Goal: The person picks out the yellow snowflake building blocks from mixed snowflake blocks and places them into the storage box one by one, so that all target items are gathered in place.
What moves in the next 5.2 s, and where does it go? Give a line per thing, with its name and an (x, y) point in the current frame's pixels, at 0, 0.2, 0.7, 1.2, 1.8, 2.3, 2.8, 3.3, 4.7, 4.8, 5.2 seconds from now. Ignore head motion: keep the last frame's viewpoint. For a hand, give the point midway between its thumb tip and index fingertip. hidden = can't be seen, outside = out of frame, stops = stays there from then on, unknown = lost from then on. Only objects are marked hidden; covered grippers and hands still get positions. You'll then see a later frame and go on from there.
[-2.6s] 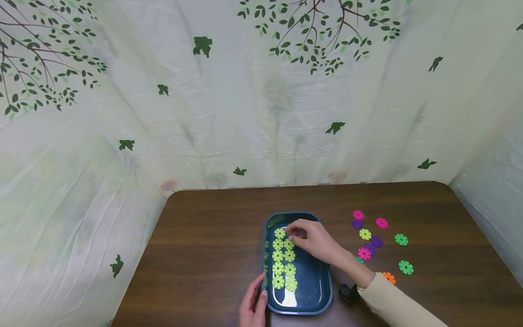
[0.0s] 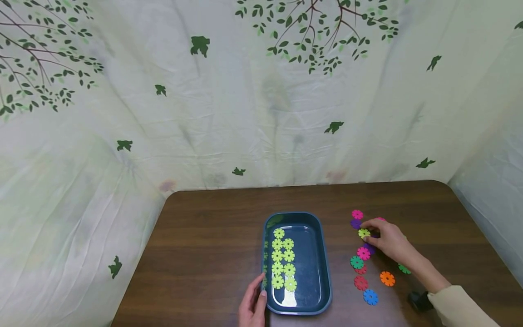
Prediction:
yellow snowflake block: (364, 233) (364, 234) (364, 234) (365, 234) (356, 231) (341, 227) (325, 226) (311, 227) (291, 231) stops
right hand: (355, 233) (354, 233) (354, 234) (357, 233) (350, 229) (336, 225) (321, 222) (306, 225) (283, 228) stops

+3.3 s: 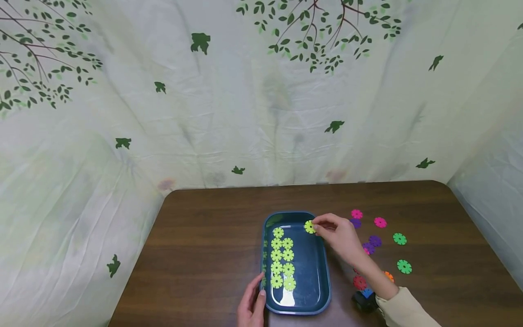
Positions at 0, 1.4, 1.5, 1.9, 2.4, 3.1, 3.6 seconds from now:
yellow snowflake block: (311, 227) (291, 231) (290, 231) stops
right hand: (306, 224) (282, 227) (282, 227) (281, 227) (280, 229) (279, 227) (280, 232)

